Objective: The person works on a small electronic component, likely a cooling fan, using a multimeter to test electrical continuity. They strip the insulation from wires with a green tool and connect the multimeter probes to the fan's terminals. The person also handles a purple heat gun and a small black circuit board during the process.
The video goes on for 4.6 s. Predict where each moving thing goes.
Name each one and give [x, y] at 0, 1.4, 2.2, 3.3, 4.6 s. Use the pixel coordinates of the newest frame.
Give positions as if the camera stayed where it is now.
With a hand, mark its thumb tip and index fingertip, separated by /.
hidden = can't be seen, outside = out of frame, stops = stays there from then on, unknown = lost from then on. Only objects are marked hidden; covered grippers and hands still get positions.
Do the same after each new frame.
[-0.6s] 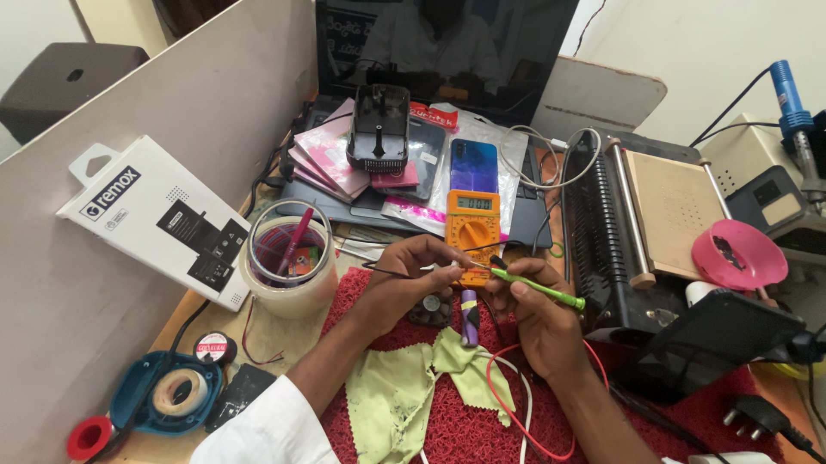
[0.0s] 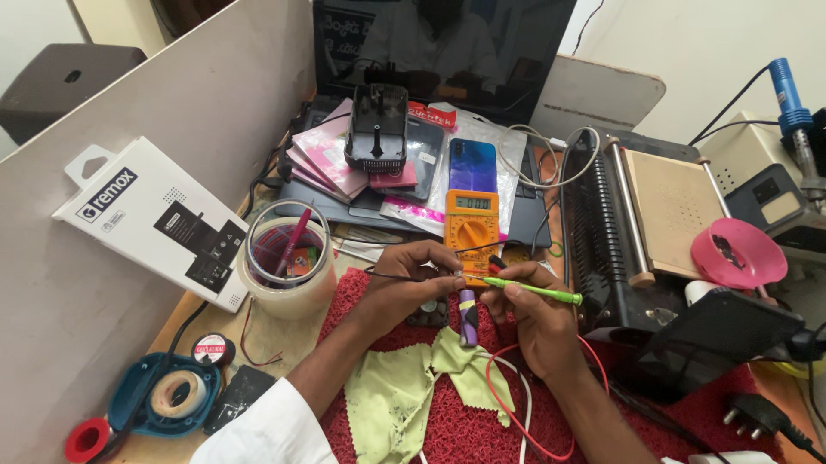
green multimeter probe with red lead: [533, 289] [536, 294] [526, 302] stops
right hand: [514, 287]/[504, 275] [509, 288]/[505, 281] [492, 294]/[490, 288] stops

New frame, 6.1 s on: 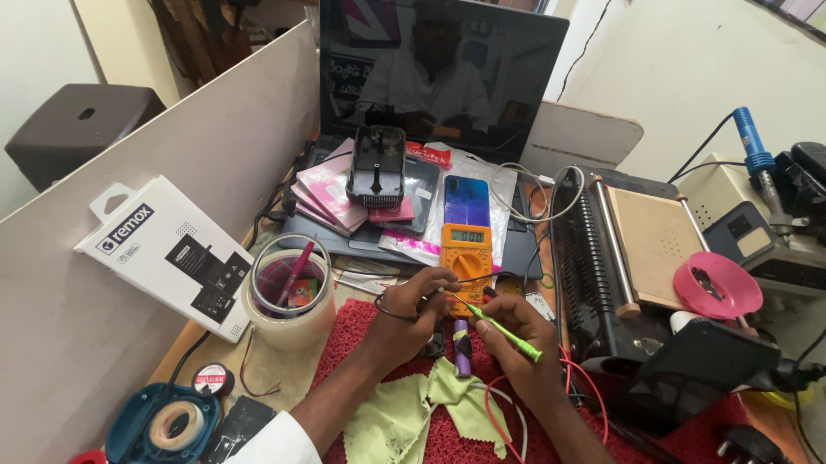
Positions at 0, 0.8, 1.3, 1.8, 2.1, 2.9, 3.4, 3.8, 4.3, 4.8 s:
green multimeter probe with red lead: [505, 333] [513, 325] [521, 322] [516, 323] [516, 323] [508, 324] [520, 318] [524, 317] [516, 318] [505, 326]
tiny silver electronic component: [441, 290] [438, 285] [448, 293] [450, 296] [450, 295] [446, 292] [452, 297] [453, 295] [459, 303] [464, 311]
left hand: [441, 299]/[452, 277] [443, 291]/[446, 279] [451, 303]/[454, 280] [451, 303]/[453, 279] [450, 303]/[453, 280] [447, 301]/[448, 279] [447, 305]/[458, 267] [450, 302]/[454, 258] [460, 313]/[456, 296] [457, 317]/[460, 298]
right hand: [483, 324]/[483, 312] [492, 317]/[488, 306] [505, 312]/[494, 304] [504, 319]/[493, 306] [501, 319]/[493, 306] [489, 322]/[485, 306] [501, 310]/[488, 298] [497, 311]/[490, 300] [481, 322]/[483, 302] [472, 330]/[473, 314]

